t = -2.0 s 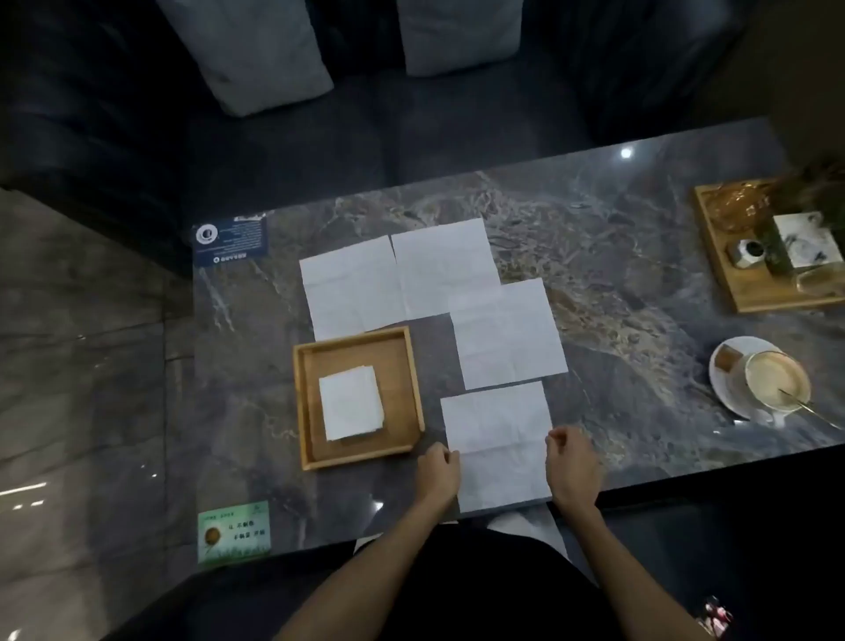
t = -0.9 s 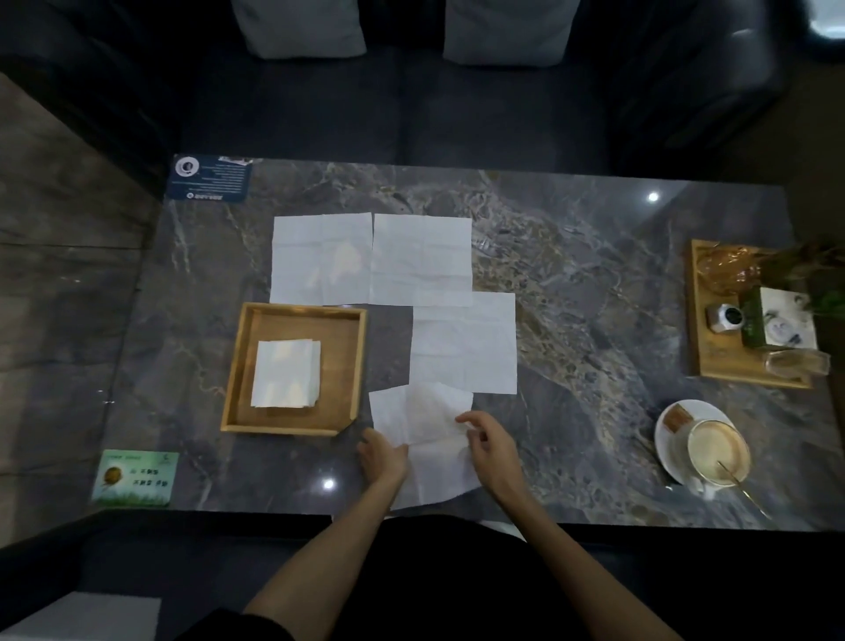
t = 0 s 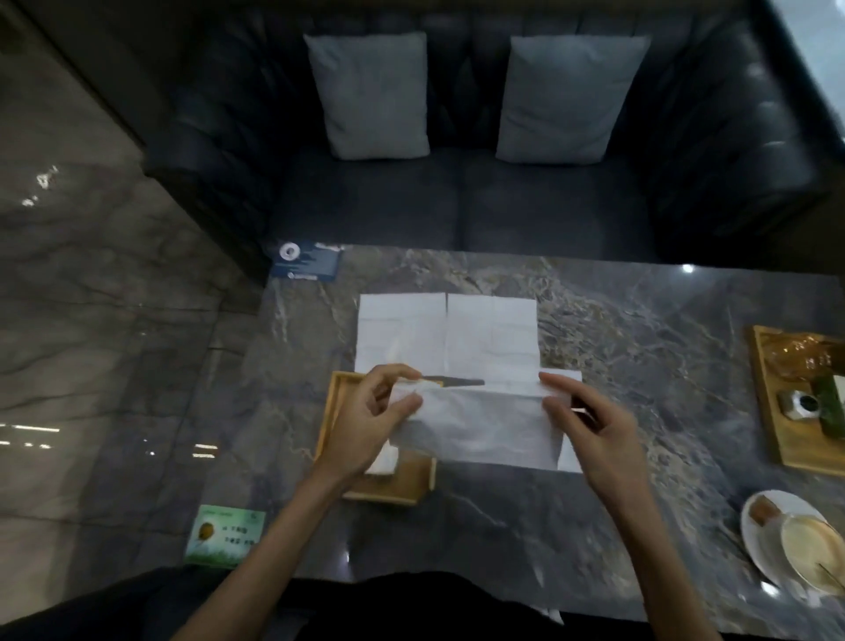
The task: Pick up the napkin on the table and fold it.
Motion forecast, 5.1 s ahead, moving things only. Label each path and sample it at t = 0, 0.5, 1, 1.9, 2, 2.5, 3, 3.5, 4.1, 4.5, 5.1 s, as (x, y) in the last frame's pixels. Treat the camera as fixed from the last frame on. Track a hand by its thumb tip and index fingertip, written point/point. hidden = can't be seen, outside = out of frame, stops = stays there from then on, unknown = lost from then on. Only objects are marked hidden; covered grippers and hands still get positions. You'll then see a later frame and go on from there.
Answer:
white paper napkin: (477, 424) (382, 142) (403, 122) (439, 164) (440, 151) (503, 123) (467, 109) (464, 110) (414, 144) (380, 173) (328, 209)
left hand: (416, 397)/(417, 377) (255, 81)/(256, 45) (301, 90)/(288, 49) (391, 108)/(424, 107) (374, 100)/(408, 76) (383, 39)/(440, 58) (403, 39)/outside (370, 74)/(407, 31) (374, 148)/(372, 77) (369, 149)/(380, 139) (311, 204)/(325, 211)
right hand: (549, 399)/(543, 378) (530, 112)/(536, 79) (524, 36)/(522, 27) (492, 130)/(476, 135) (498, 114)/(480, 107) (580, 10)/(556, 14) (512, 91)/(505, 57) (518, 85)/(496, 73) (490, 58)/(442, 91) (403, 123)/outside (371, 203)/(364, 201)

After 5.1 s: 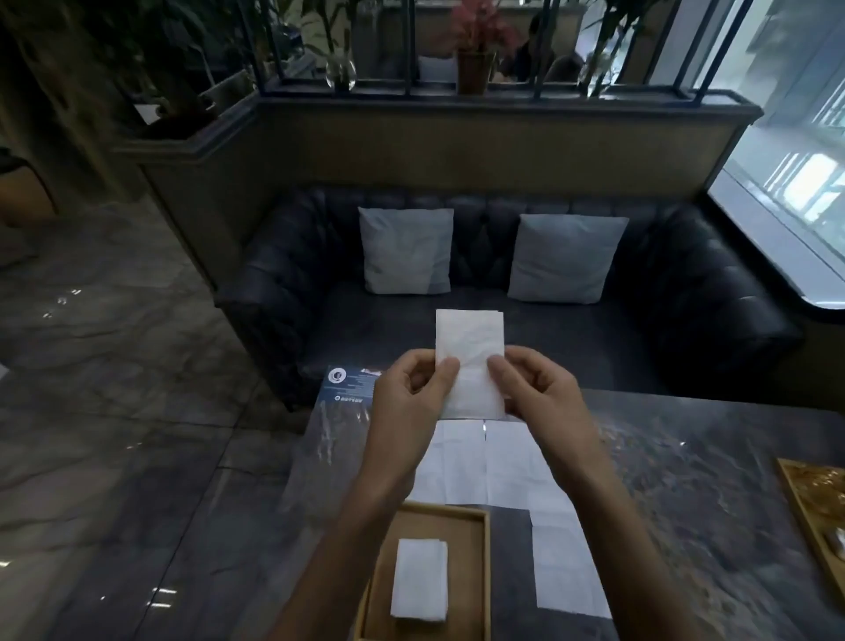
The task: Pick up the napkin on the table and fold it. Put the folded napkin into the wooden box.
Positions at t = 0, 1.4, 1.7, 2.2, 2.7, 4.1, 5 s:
white paper napkin: (470, 363) (419, 569) (422, 568) (429, 554) stops
white paper napkin: (565, 562) (565, 562) (565, 562) (565, 562) (587, 550) (418, 363) (615, 375)
left hand: (455, 359)/(460, 362) (405, 567)/(399, 572) (407, 575)/(402, 560) (441, 535)/(435, 525) (542, 530)/(519, 528) (299, 251)/(360, 257) (518, 319)/(539, 317)
right hand: (496, 358)/(485, 354) (436, 576)/(443, 564) (458, 554)/(435, 560) (509, 562)/(505, 557) (641, 555)/(646, 566) (482, 356)/(477, 353) (719, 324)/(689, 314)

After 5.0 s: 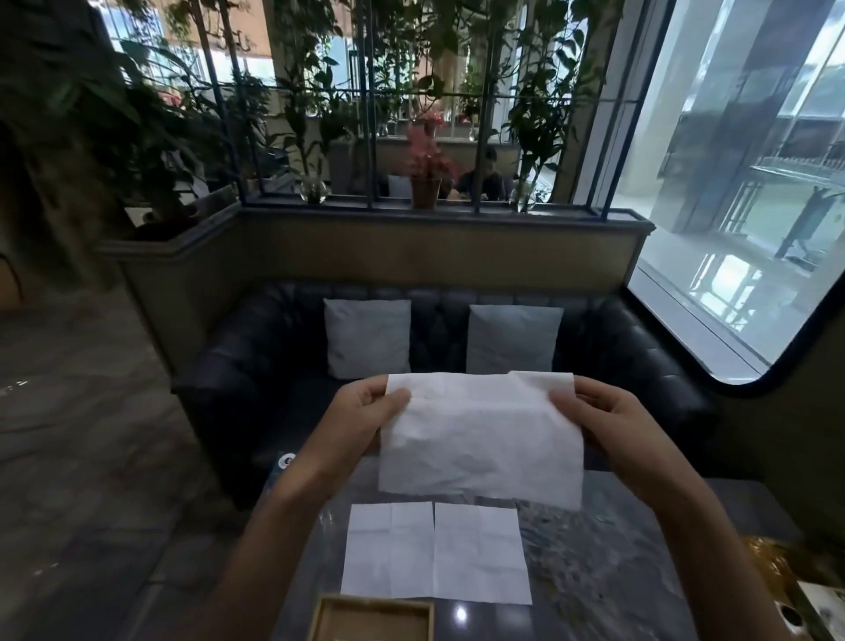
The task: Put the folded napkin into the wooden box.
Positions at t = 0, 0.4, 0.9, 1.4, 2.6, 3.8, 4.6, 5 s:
white paper napkin: (481, 434) (491, 387) (480, 369) (485, 419) (460, 391) (479, 387) (469, 372) (463, 385)
left hand: (408, 390)/(426, 389) (398, 367)/(419, 357) (385, 359)/(428, 333) (494, 386)/(499, 388) (427, 360)/(438, 353) (433, 358)/(436, 333) (437, 370)/(443, 360) (420, 368)/(445, 361)
right hand: (553, 391)/(533, 384) (567, 372)/(557, 371) (560, 348)/(541, 348) (499, 368)/(465, 324) (493, 368)/(494, 332) (518, 347)/(508, 351) (476, 349)/(478, 331) (476, 385)/(469, 390)

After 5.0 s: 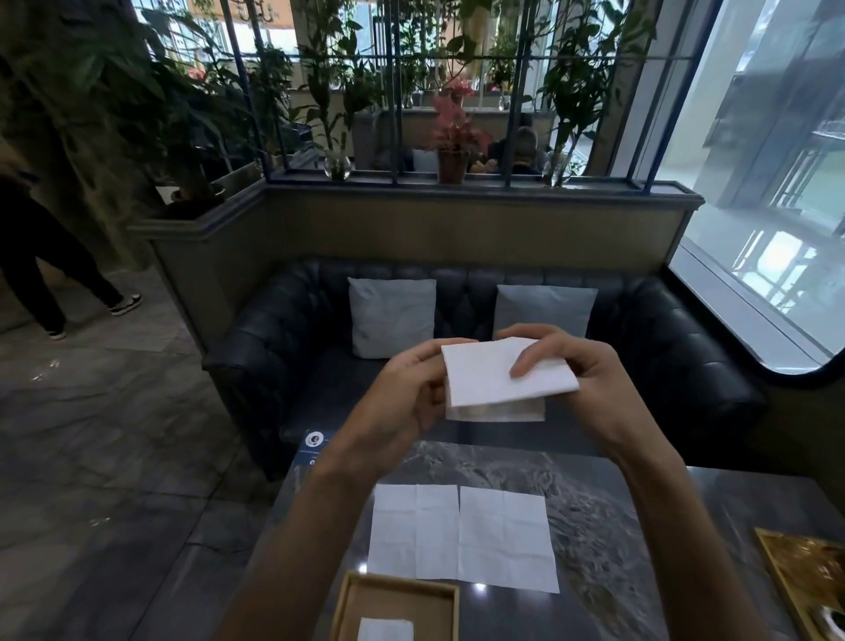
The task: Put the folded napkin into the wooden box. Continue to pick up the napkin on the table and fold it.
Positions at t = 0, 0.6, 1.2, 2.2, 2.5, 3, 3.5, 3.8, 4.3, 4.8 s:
white paper napkin: (502, 377) (468, 379) (406, 513) outside stops
white paper napkin: (506, 538) (506, 538) (506, 538) (506, 538) (506, 538) (524, 539) (524, 587) (442, 585) (384, 524) (426, 450)
left hand: (454, 356)/(482, 348) (440, 357)/(455, 350) (387, 512)/(393, 505) (365, 627)/outside (369, 595)/(366, 609) (442, 577)/(442, 592) (514, 553)/(506, 577) (435, 566)/(438, 553) (338, 507)/(348, 502) (360, 466)/(380, 454)
right hand: (517, 376)/(511, 383) (536, 385)/(498, 382) (415, 476)/(414, 448) outside (529, 568)/(528, 572) (551, 562)/(551, 576) (518, 623)/(519, 636) (528, 593)/(508, 602) (444, 492)/(440, 476) (491, 459)/(495, 412)

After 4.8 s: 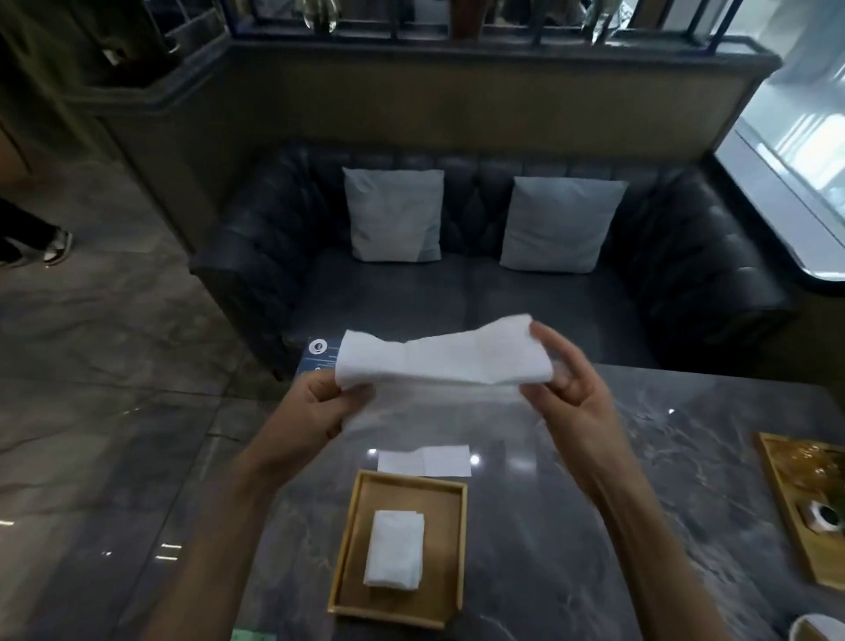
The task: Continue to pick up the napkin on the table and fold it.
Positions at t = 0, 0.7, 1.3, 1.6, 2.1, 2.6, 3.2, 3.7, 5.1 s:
white paper napkin: (444, 373) (464, 360) (473, 372) (539, 410) (459, 371) (459, 360) (466, 339) (485, 338) (357, 363)
left hand: (369, 392)/(392, 379) (389, 348)/(395, 365) (318, 314)/(325, 283) (469, 411)/(488, 383) (428, 360)/(442, 356) (427, 340)/(398, 276) (432, 323)/(425, 283) (449, 346)/(454, 311) (321, 367)/(264, 296)
right hand: (522, 385)/(529, 331) (565, 373)/(597, 415) (549, 323)/(533, 312) (490, 358)/(464, 375) (493, 365)/(482, 383) (502, 343)/(520, 287) (509, 306)/(512, 284) (505, 382)/(506, 319) (378, 350)/(363, 332)

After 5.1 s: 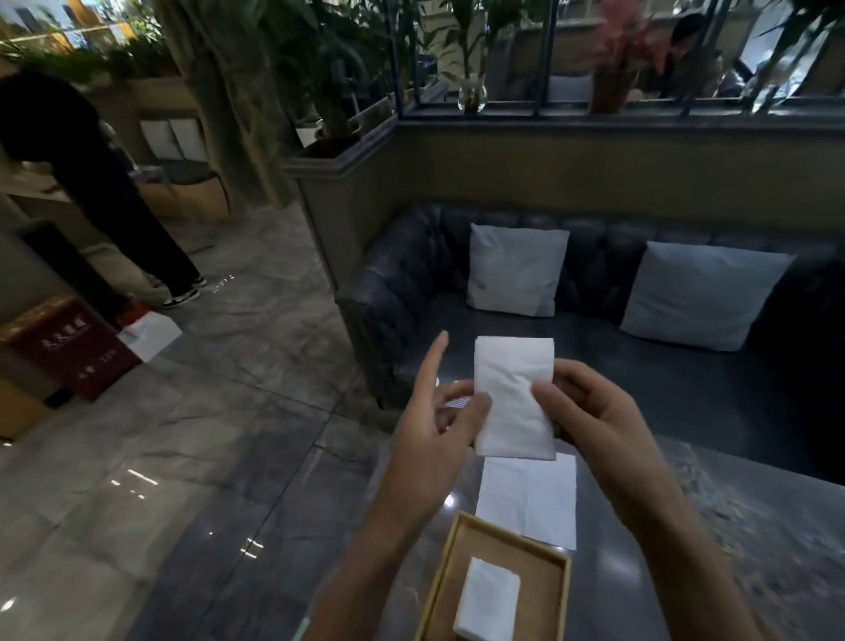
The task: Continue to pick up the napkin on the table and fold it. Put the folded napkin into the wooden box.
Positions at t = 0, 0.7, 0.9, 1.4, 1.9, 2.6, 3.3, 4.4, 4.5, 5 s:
white paper napkin: (515, 397) (534, 393) (524, 455) (488, 599) (487, 589) (492, 586) (492, 586) hidden hidden hidden
white paper napkin: (527, 497) (527, 497) (527, 497) (527, 497) (527, 497) (527, 497) (533, 473) (614, 381) (639, 371) (760, 314)
left hand: (489, 393)/(452, 328) (507, 422)/(507, 348) (499, 480)/(510, 414) (469, 624)/(482, 568) (480, 590)/(470, 546) (482, 475)/(482, 485) (500, 463)/(495, 461) (568, 352)/(574, 293) (590, 326)/(601, 293) (697, 239)/(701, 228)
right hand: (538, 388)/(526, 370) (553, 415)/(556, 350) (541, 482)/(544, 427) (500, 622)/(503, 581) (499, 604)/(520, 579) (571, 523)/(571, 521) (566, 491)/(565, 499) (726, 302)/(719, 290) (734, 330)/(750, 288) outside

